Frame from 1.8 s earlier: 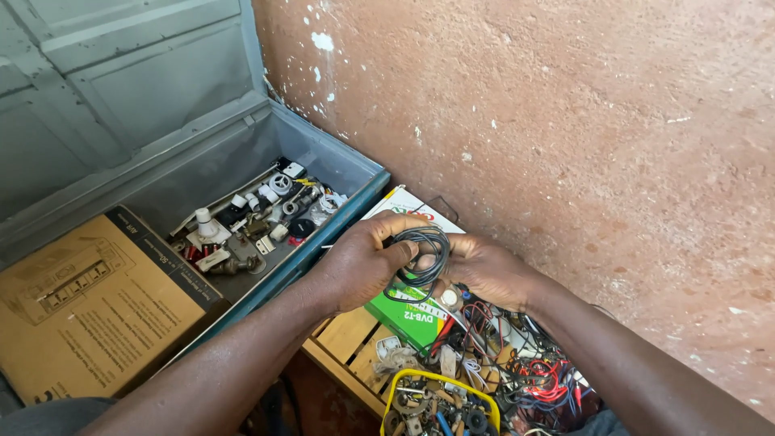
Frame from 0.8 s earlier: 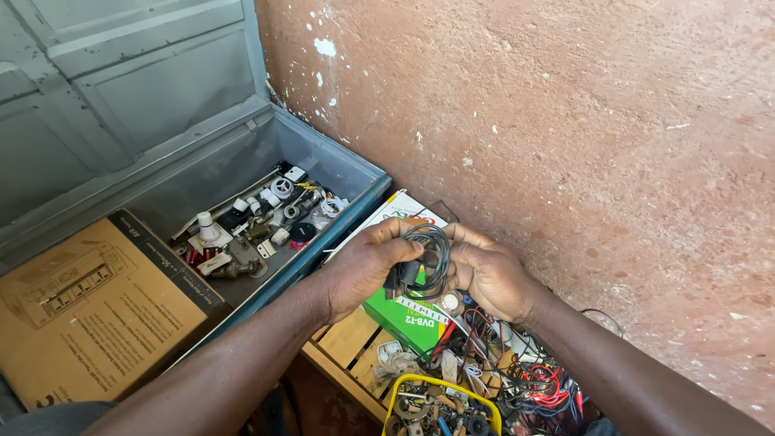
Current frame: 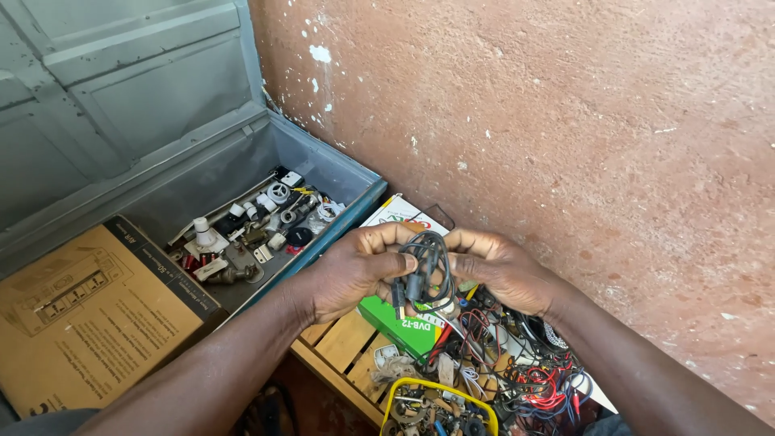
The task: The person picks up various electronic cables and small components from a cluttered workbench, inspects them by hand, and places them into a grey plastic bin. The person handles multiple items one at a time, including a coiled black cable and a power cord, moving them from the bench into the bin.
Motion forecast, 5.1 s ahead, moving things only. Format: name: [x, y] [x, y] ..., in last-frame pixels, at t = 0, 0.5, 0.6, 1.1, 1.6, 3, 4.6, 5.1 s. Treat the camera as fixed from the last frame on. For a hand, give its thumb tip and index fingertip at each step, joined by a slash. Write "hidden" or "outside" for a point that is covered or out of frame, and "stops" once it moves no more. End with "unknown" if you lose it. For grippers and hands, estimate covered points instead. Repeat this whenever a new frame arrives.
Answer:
coiled black USB cable: [424, 269] [424, 267] [426, 264] [424, 268] [431, 283] [410, 271] [330, 209] [326, 215]
left hand: [419, 263]/[430, 255] [414, 261]/[429, 251] [417, 259]/[432, 249] [411, 265]/[429, 253] [420, 270]/[432, 232] [414, 264]/[424, 252] [333, 205]/[336, 202] [322, 208]/[328, 205]
right hand: [440, 263]/[427, 259] [432, 256]/[425, 262] [432, 256]/[424, 264] [439, 252]/[427, 248] [457, 240]/[450, 239] [428, 283]/[421, 274] unknown

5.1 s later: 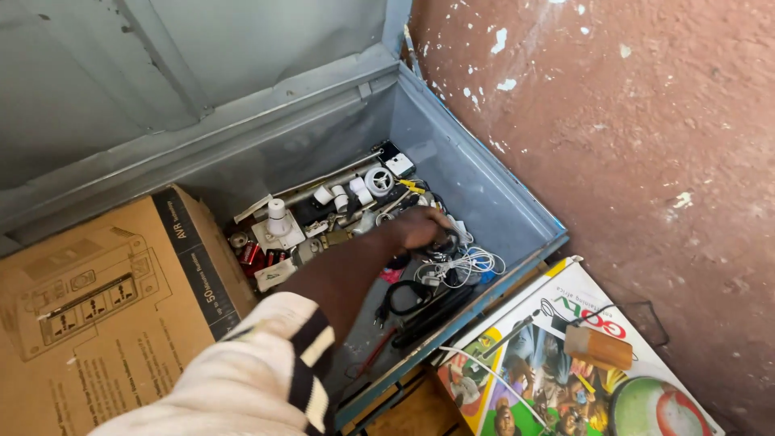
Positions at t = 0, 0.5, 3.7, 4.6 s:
coiled black USB cable: [443, 242] hidden [396, 254] [396, 254]
left hand: [441, 232]/[450, 229] [428, 268]/[423, 258] [279, 318]/[297, 303] outside

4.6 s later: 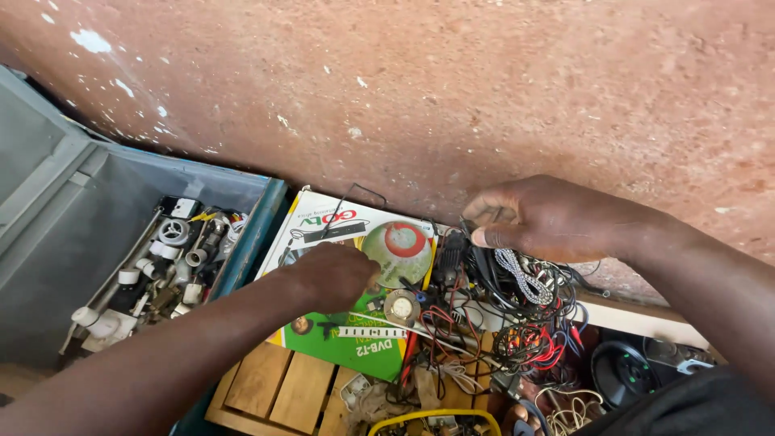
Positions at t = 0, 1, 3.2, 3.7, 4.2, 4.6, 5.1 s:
round beige and white fitting: [402, 308] [402, 308] [198, 299] [144, 308] hidden hidden hidden
left hand: [359, 288]/[363, 287] [359, 297]/[353, 280] [186, 300]/[194, 288] [133, 320]/[128, 316] [93, 337]/[87, 344] [139, 246]/[130, 247] [380, 313]/[350, 272]
right hand: [478, 234]/[467, 223] [463, 261]/[460, 242] unknown

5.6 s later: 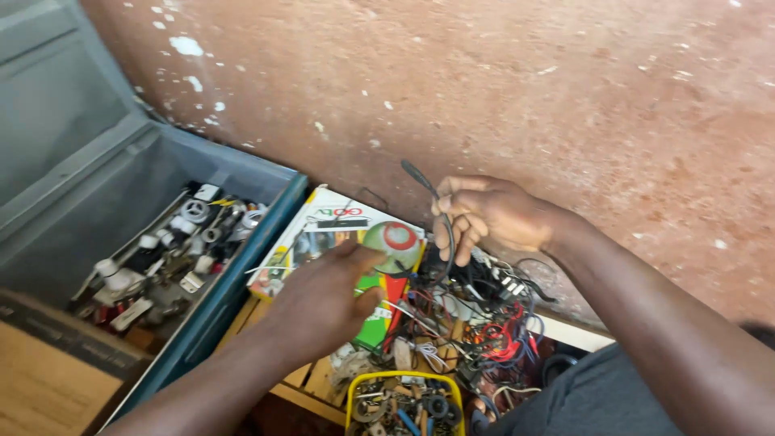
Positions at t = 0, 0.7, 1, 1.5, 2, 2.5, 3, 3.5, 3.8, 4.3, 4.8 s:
short black cable piece: [438, 208] [398, 165] hidden hidden hidden hidden hidden hidden hidden hidden hidden
coiled grey cable: hidden hidden hidden hidden hidden hidden hidden hidden hidden [437, 222] [411, 238]
left hand: [384, 295]/[383, 262] [337, 255]/[348, 270] [206, 213]/[215, 220] [220, 219]/[226, 219] [257, 217]/[257, 207] [278, 180]/[277, 161] [378, 299]/[376, 264] [355, 315]/[356, 287] [372, 288]/[374, 279] [418, 222]/[404, 219] [396, 230]/[402, 226]
right hand: [437, 206]/[439, 214] [419, 190]/[412, 197] [450, 231]/[444, 228] [471, 260]/[464, 246] [464, 259]/[457, 250] [474, 263]/[498, 255] [470, 263]/[482, 262] [473, 265]/[474, 250] [468, 260]/[472, 257] [446, 224]/[443, 216] [460, 235]/[469, 239]

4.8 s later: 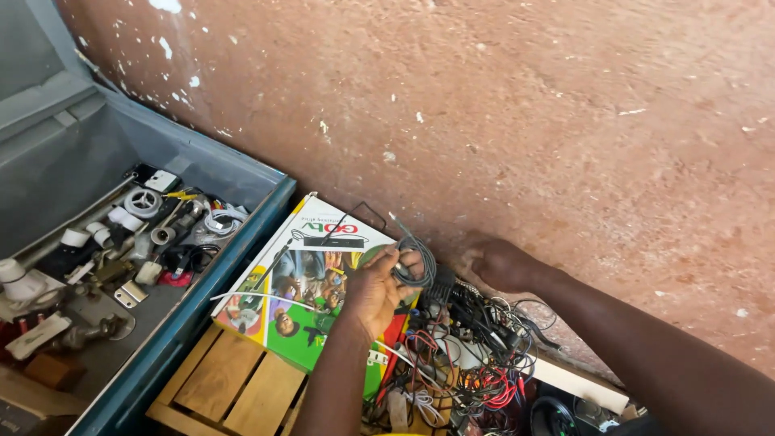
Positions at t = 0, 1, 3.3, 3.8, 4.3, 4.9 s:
coiled grey cable: [413, 262] [390, 258] hidden hidden hidden hidden
left hand: [398, 251]/[404, 246] [380, 248]/[385, 231] [220, 282]/[211, 286] [185, 274]/[198, 269] [183, 298]/[175, 293] [207, 207]/[206, 201]
right hand: [463, 260]/[469, 264] [467, 282]/[470, 280] unknown

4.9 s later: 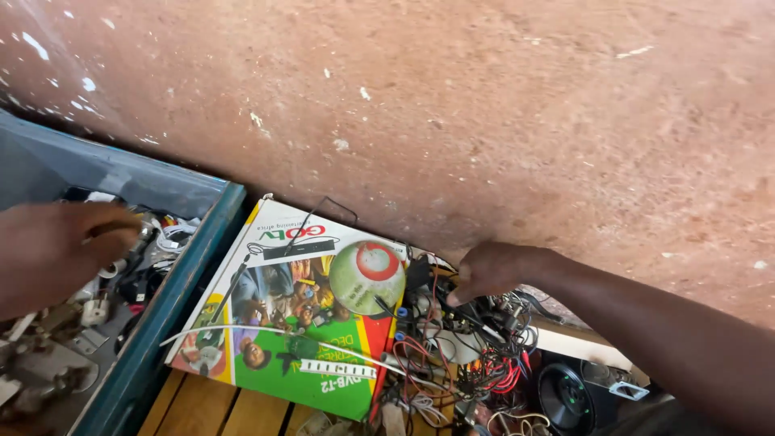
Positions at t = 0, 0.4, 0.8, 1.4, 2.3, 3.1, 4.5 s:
black power cord with plug: [472, 310] [485, 307] [503, 310] [490, 283] [413, 289] [360, 262] [345, 214]
left hand: [141, 238]/[144, 228] [350, 302]/[353, 283] [367, 382]/[376, 367] [362, 360]/[352, 342] [369, 267]/[371, 247] [298, 223]/[317, 217] [274, 200]/[266, 147]
right hand: [451, 300]/[478, 291] [471, 292]/[483, 292] [492, 302]/[489, 296] [469, 244]/[451, 262] [405, 221]/[375, 228] [435, 316]/[396, 276] [381, 277]/[363, 250]

